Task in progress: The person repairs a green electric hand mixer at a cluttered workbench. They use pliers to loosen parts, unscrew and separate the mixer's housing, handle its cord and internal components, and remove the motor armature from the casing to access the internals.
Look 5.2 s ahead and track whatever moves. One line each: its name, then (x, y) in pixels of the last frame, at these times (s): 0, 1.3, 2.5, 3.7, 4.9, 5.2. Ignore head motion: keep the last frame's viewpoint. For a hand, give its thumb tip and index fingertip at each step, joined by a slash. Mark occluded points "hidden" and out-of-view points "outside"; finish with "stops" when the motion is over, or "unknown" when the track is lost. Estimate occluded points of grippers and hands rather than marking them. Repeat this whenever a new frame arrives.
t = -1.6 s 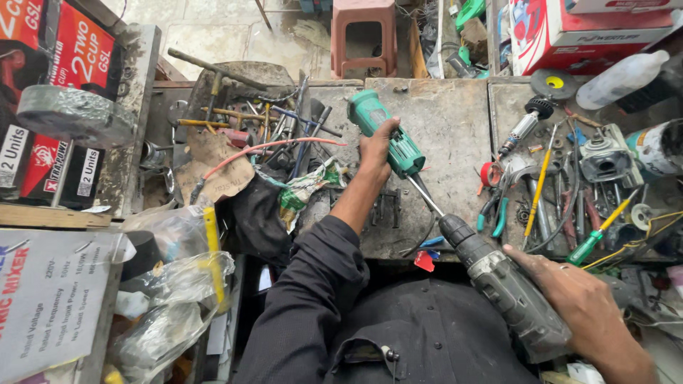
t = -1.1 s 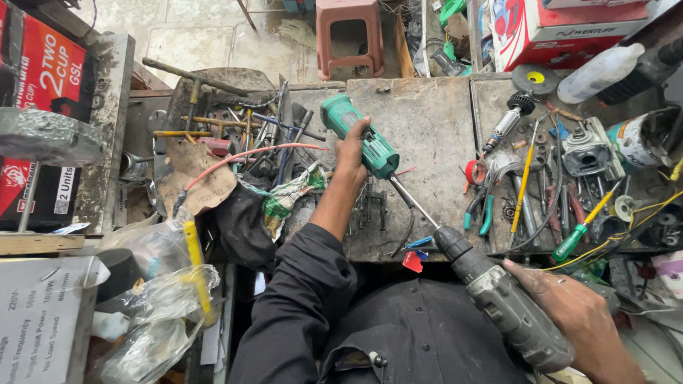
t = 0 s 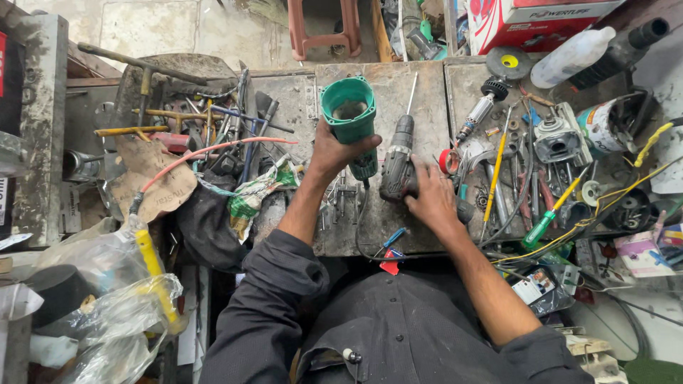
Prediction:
green plastic motor housing: (351, 119) (414, 184) (409, 174) (412, 171) (409, 163) (411, 162)
grey cordless drill with long bit: (398, 169) (396, 133) stops
black plastic baffle ring: hidden (478, 174) (441, 173) (417, 174) (417, 167) (419, 166)
left hand: (377, 140)/(361, 107) (414, 210)/(417, 158) (415, 195)/(412, 143) (414, 192)/(414, 142) (420, 184)/(421, 135) (421, 180)/(421, 137)
right hand: (407, 199)/(416, 155) (497, 200)/(501, 200) (460, 194)/(463, 192) (403, 205)/(424, 165) (401, 184)/(417, 139) (402, 180)/(419, 140)

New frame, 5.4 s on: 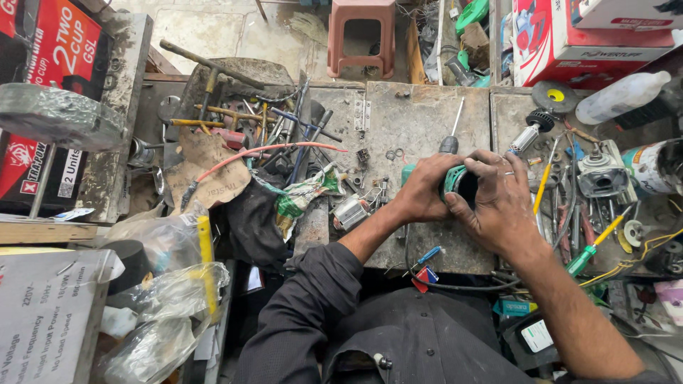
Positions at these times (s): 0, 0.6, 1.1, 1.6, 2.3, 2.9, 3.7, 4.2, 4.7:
green plastic motor housing: (452, 182) (461, 190) (464, 193) (463, 194) (475, 206) (469, 208) (395, 150) (399, 153) (427, 174)
black plastic baffle ring: (465, 187) (469, 193) hidden hidden (493, 209) (451, 180) (396, 143) (399, 149) (427, 173)
left hand: (458, 202)/(464, 159) (474, 213)/(475, 162) (476, 211)/(477, 161) (474, 215)/(477, 163) (479, 224)/(490, 177) (474, 225)/(483, 184) (424, 162)/(402, 134) (428, 173)/(404, 135) (445, 206)/(430, 149)
right hand: (446, 198)/(468, 160) (477, 161)/(465, 150) (480, 162)/(465, 155) (479, 161)/(466, 157) (533, 164)/(498, 143) (495, 206)/(494, 136) (460, 216)/(475, 193) (510, 132)/(536, 128) (512, 138)/(562, 122)

